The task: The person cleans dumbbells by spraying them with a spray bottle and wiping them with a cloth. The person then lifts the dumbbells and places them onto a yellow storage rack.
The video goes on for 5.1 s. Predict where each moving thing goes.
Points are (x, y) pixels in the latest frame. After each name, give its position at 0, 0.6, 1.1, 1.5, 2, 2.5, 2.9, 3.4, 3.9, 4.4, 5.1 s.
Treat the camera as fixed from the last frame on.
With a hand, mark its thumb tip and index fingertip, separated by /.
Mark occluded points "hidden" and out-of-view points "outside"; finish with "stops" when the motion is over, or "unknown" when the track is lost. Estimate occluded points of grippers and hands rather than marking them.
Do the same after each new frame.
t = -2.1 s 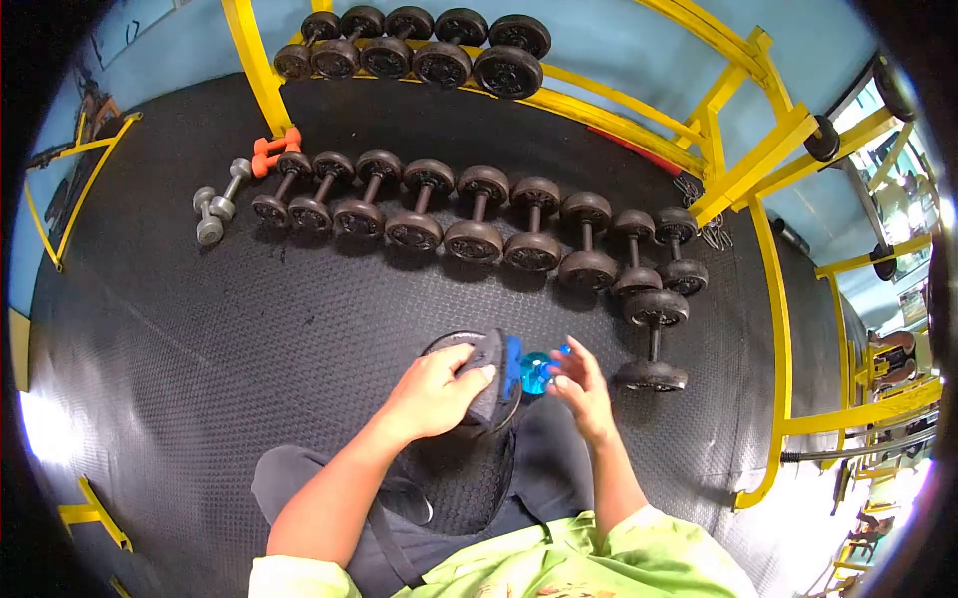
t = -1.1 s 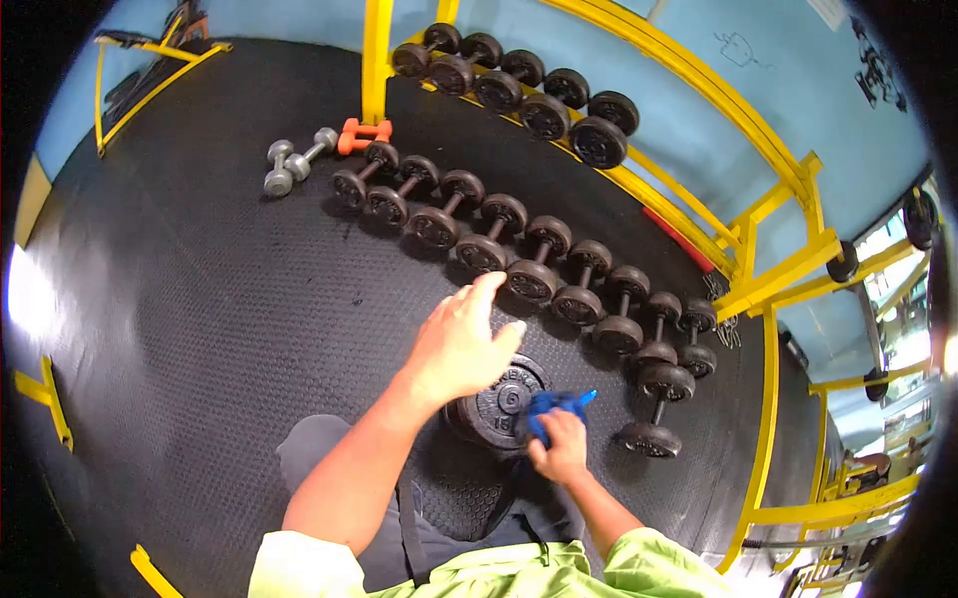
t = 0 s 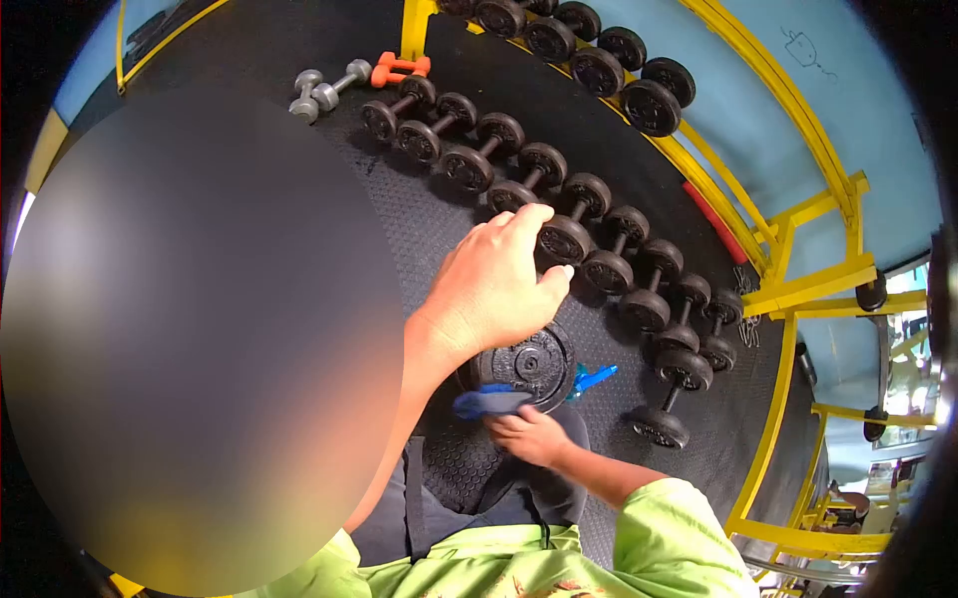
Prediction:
black 18 kg dumbbell: (522, 366) (522, 366) (522, 366) (522, 366) (522, 366) (506, 365) (495, 393) (490, 417) (501, 427) (677, 309) (645, 183)
blue and grey cloth: (493, 402) (575, 360) (555, 323) (568, 309) (478, 351) (488, 363) (470, 395) (464, 433) (465, 464) (729, 48) (723, 18)
left hand: (558, 273)/(539, 215) (579, 310)/(569, 247) (538, 283)/(532, 248) (477, 351)/(457, 343) (499, 336)/(482, 350) (502, 377)/(474, 334) (487, 405)/(470, 367) (482, 444)/(463, 402) (481, 482)/(478, 429) (770, 85)/(722, 56) (718, 18)/(727, 17)
right hand: (509, 443)/(498, 431) (567, 382)/(583, 357) (550, 332)/(567, 311) (563, 313)/(574, 310) (561, 317)/(569, 318) (508, 337)/(533, 344) (485, 384)/(489, 410) (470, 389)/(473, 404) (482, 396)/(492, 401) (670, 245)/(679, 249) (646, 155)/(644, 154)

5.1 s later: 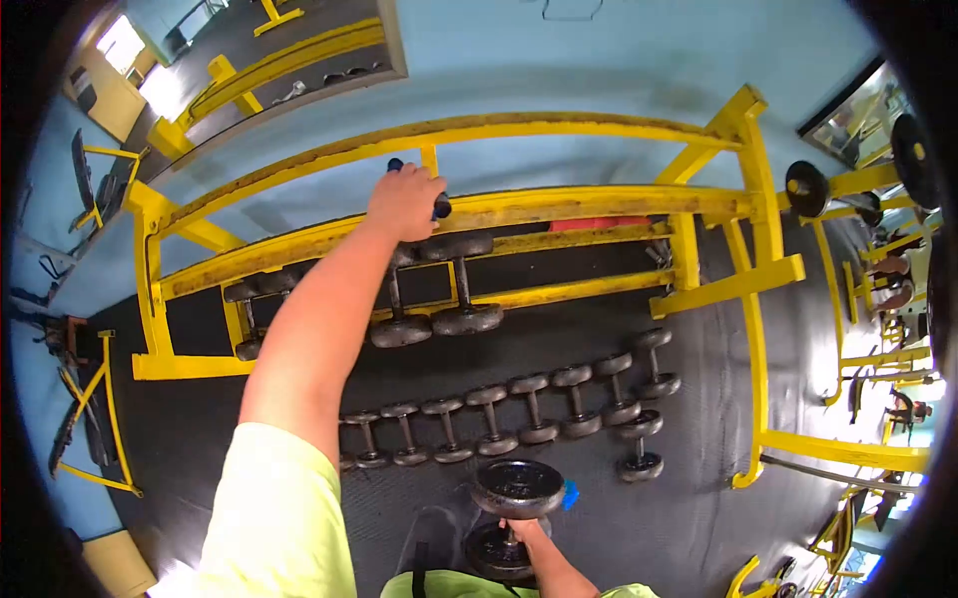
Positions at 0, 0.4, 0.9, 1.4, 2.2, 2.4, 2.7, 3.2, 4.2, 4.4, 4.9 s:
black 18 kg dumbbell: (510, 523) (546, 456) (550, 305) (542, 296) (533, 272) stops
black 20 kg dumbbell: (641, 447) (641, 447) (641, 447) (641, 447) (641, 447) (641, 447) (641, 447) (641, 447) (641, 469) (632, 524) (540, 577)
blue and grey cloth: (436, 205) (437, 211) (440, 218) (453, 213) (438, 206) (436, 269) (468, 514) (556, 543) (578, 593) outside outside
left hand: (431, 223)/(438, 186) (445, 222)/(433, 202) (433, 227)/(432, 204) (433, 222)/(437, 209) (444, 215)/(438, 195) (456, 264)/(433, 256) (482, 519)/(467, 506) (569, 550)/(553, 533) (591, 591)/(573, 590) outside outside
right hand: (500, 507)/(498, 502) (538, 439)/(535, 444) (538, 284)/(539, 280) (519, 267)/(523, 266) (569, 385)/(575, 382) (562, 487)/(567, 488) (535, 550)/(543, 549) (606, 549)/(615, 540) (649, 486)/(646, 475) (644, 537)/(644, 521) (555, 586)/(553, 573)

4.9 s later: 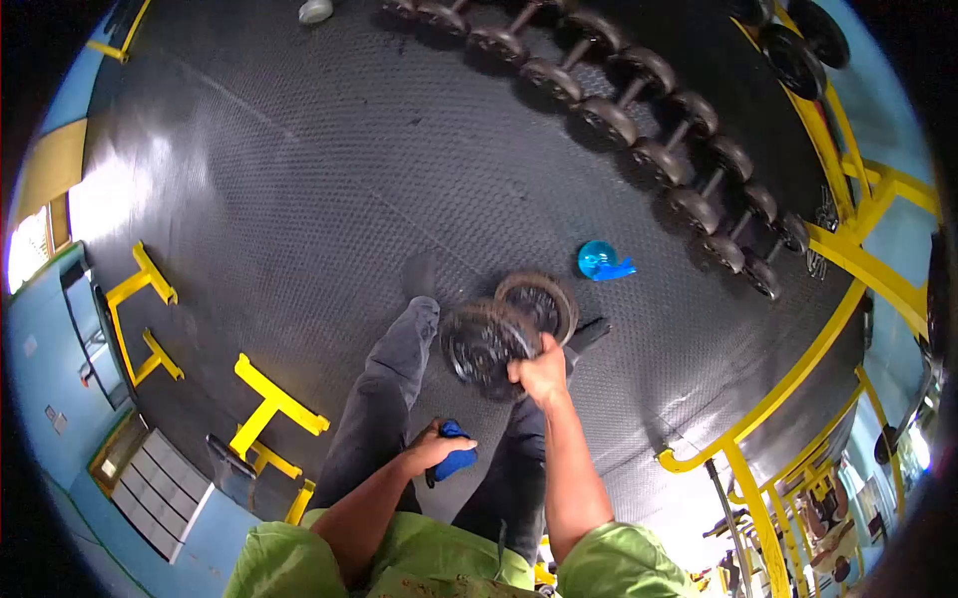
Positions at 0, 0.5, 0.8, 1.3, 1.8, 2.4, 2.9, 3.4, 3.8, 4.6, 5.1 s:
black 20 kg dumbbell: (509, 333) (489, 234) (535, 249) stops
blue and grey cloth: (452, 451) (441, 445) (446, 431) (521, 415) (551, 388) (499, 438) (518, 398) (484, 363) (500, 350) (539, 323) (536, 310)
blue spray bottle: (602, 262) (602, 262) (602, 262) (602, 262) (633, 328) (553, 429) (572, 400) (549, 370) (548, 365) (587, 336) (603, 269)
left hand: (478, 448)/(451, 429) (463, 452)/(452, 429) (467, 434)/(452, 414) (542, 422)/(519, 398) (572, 389)/(534, 330) (524, 454)/(542, 391) (551, 400)/(572, 376) (512, 372)/(494, 339) (519, 359)/(504, 325) (537, 338)/(528, 289) (551, 300)/(539, 283)
right hand: (514, 368)/(525, 347) (517, 263)/(522, 240) (566, 279)/(570, 255) (608, 281)/(622, 286) (638, 353)/(645, 337) (553, 472)/(566, 442) (548, 418)/(587, 385) (541, 365)/(541, 338) (537, 353)/(541, 333) (577, 328)/(587, 296) (597, 272)/(633, 253)

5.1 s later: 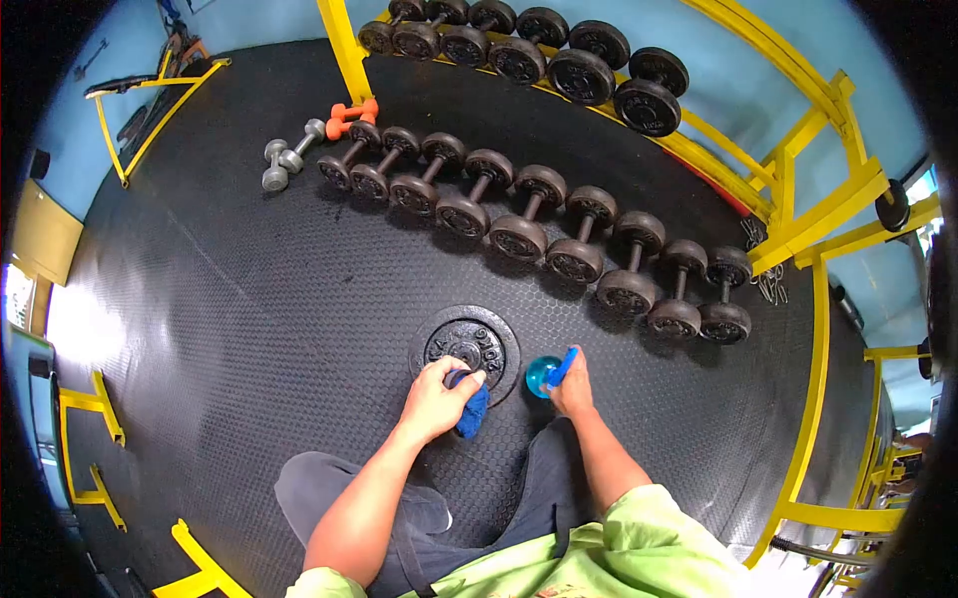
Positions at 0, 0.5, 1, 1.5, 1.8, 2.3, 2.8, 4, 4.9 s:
blue and grey cloth: (470, 404) (500, 394) (530, 443) (535, 455) (535, 490) (538, 379) (494, 341) (442, 366) (511, 334)
left hand: (482, 382)/(467, 375) (476, 372)/(473, 351) (525, 451)/(567, 411) (514, 444)/(565, 417) (538, 492)/(589, 468) (391, 382)/(361, 341) (375, 367)/(361, 335) (359, 361)/(347, 333) (365, 395)/(350, 357)
right hand: (545, 384)/(578, 350) (490, 411)/(511, 379) (527, 391)/(506, 374) (559, 430)/(514, 411) (508, 457)/(489, 412) (481, 402)/(495, 374) (498, 371)/(496, 331) (419, 394)/(416, 377) (493, 321)/(490, 328)

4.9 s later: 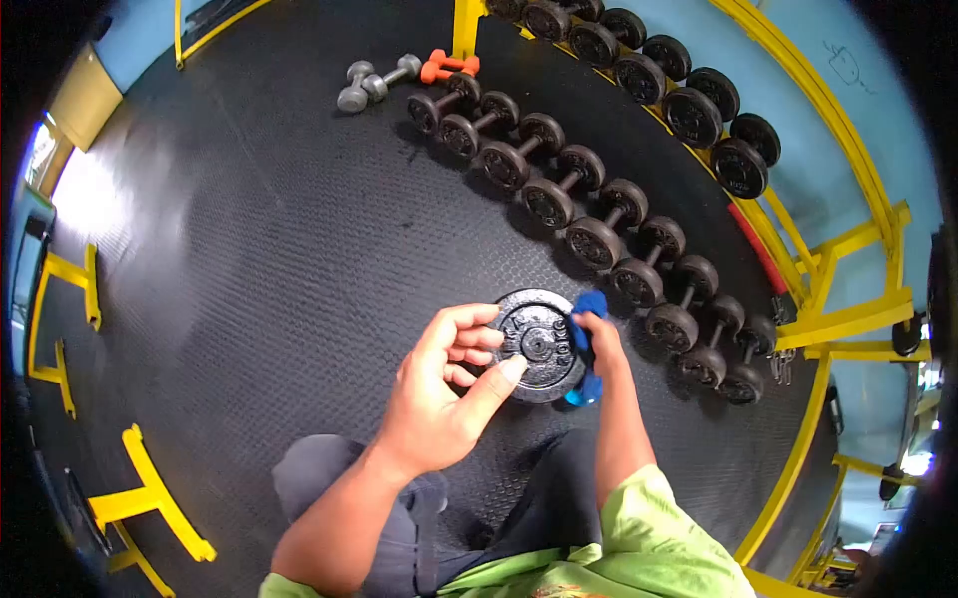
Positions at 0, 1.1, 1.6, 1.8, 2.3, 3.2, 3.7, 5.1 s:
black 20 kg dumbbell: (534, 347) (534, 347) (541, 350) (536, 352) (512, 397) (422, 420) (420, 415) (426, 409)
blue and grey cloth: (587, 335) (522, 288) (578, 474) (583, 460) (508, 427) (392, 394) (409, 435) (436, 401)
left hand: (514, 366)/(490, 315) (461, 267)/(434, 235) (588, 297)/(559, 275) (582, 305)/(553, 304) (521, 414)/(500, 378) (351, 406)/(363, 409) (350, 404)/(352, 404) (354, 401)/(346, 406)
right hand: (575, 317)/(566, 322) (453, 333)/(442, 311) (610, 447)/(578, 447) (620, 436)/(589, 426) (517, 410)/(483, 422) (357, 368)/(368, 383) (403, 438)/(394, 426) (404, 421)/(403, 408)

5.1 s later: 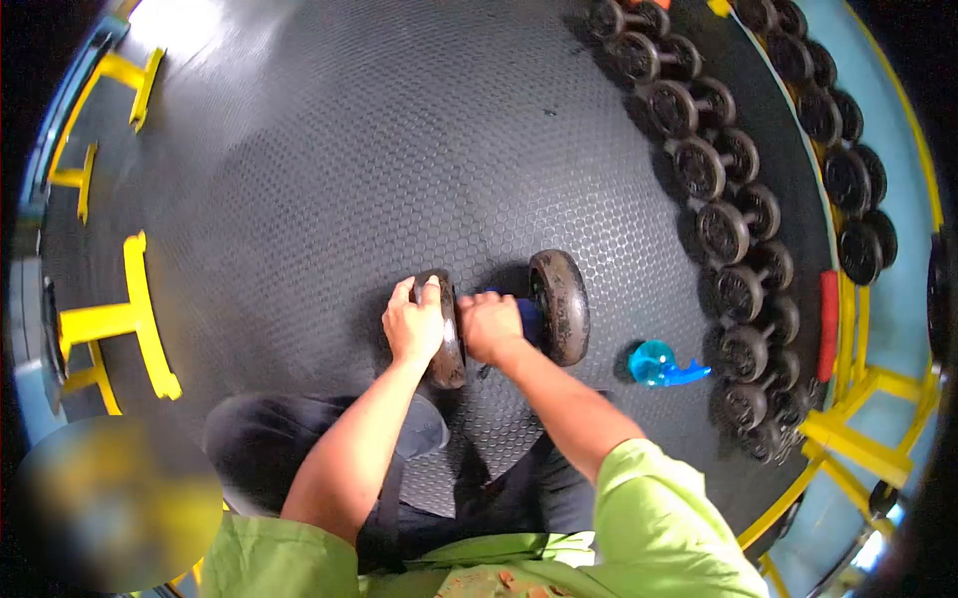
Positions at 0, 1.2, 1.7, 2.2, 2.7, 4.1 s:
black 20 kg dumbbell: (498, 318) (476, 326) (470, 319) (478, 319) (493, 319) (592, 338)
blue and grey cloth: (516, 315) (530, 293) (534, 252) (540, 244) (580, 296) (641, 355)
left hand: (430, 279)/(411, 281) (438, 284)/(414, 287) (437, 285)/(407, 281) (438, 280)/(415, 283) (437, 275)/(407, 272) (532, 318)/(531, 313)
right hand: (470, 323)/(472, 307) (533, 333)/(534, 320) (521, 302)/(526, 295) (556, 288)/(532, 263) (554, 326)/(569, 300) (610, 361)/(629, 347)

